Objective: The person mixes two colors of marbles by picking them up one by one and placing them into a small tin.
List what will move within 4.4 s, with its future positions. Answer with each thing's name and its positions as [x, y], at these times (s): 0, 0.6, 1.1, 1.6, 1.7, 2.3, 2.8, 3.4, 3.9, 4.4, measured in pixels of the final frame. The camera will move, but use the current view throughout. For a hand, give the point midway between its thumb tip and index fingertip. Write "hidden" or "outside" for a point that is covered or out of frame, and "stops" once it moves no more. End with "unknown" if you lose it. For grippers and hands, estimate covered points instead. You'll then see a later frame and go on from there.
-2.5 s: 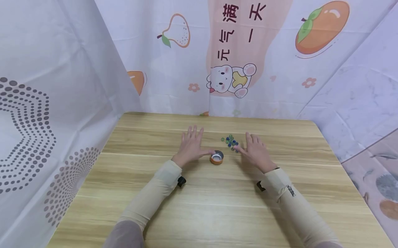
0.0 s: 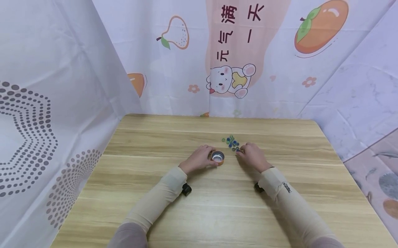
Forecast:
blue glass marble: [238, 150] [238, 150] [238, 150] [238, 149] [238, 149] [236, 148] [234, 148] [231, 147] [230, 148] [226, 151]
right hand: [238, 154] [238, 154] [237, 154] [237, 153] [237, 153] [236, 151] [234, 149] [231, 150] [228, 151] [225, 153]

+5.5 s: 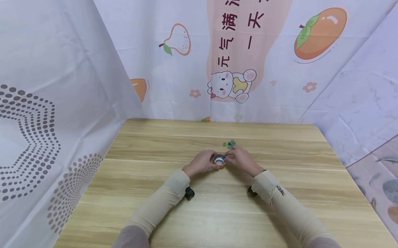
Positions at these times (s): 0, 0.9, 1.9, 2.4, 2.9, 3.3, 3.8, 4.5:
right hand: [224, 159] [225, 160] [229, 155] [233, 152] [236, 153] stops

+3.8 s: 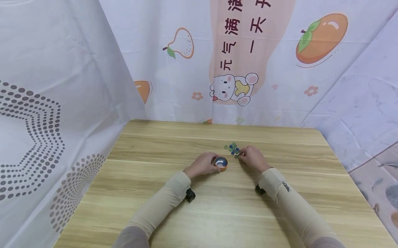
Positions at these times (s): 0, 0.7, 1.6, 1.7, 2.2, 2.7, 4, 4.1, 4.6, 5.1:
green glass marble: [240, 154] [240, 153] [238, 152] [237, 151] [233, 152] [229, 154] [226, 160] [226, 160] [221, 162] [218, 163]
right hand: [239, 157] [239, 156] [237, 155] [236, 154] [232, 155] [228, 157] [225, 162] [225, 162] [226, 162] [229, 158]

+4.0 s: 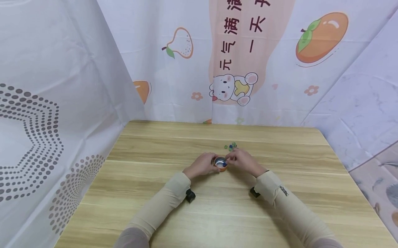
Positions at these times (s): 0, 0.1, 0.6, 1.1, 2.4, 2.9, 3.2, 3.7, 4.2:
green glass marble: [226, 160] [226, 160] [221, 162] [218, 163] hidden hidden hidden hidden hidden
right hand: [225, 162] [225, 163] [225, 162] [229, 158] [237, 152] stops

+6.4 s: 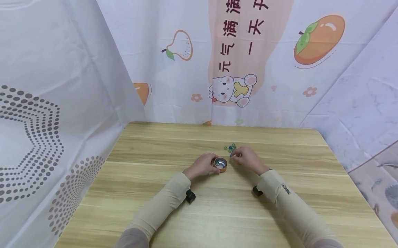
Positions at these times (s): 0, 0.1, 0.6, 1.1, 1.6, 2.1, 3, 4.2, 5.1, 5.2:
teal glass marble: [231, 155] [230, 156] [226, 158] [225, 160] hidden hidden hidden hidden hidden hidden

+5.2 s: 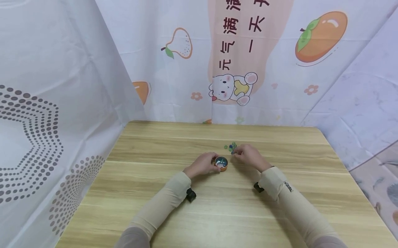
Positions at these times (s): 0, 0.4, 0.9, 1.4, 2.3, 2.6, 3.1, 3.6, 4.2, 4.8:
green glass marble: [233, 154] [230, 154] [226, 157] [225, 159] hidden hidden hidden hidden hidden hidden
right hand: [232, 156] [228, 156] [225, 160] [224, 162] [229, 153] [233, 150] [239, 149] stops

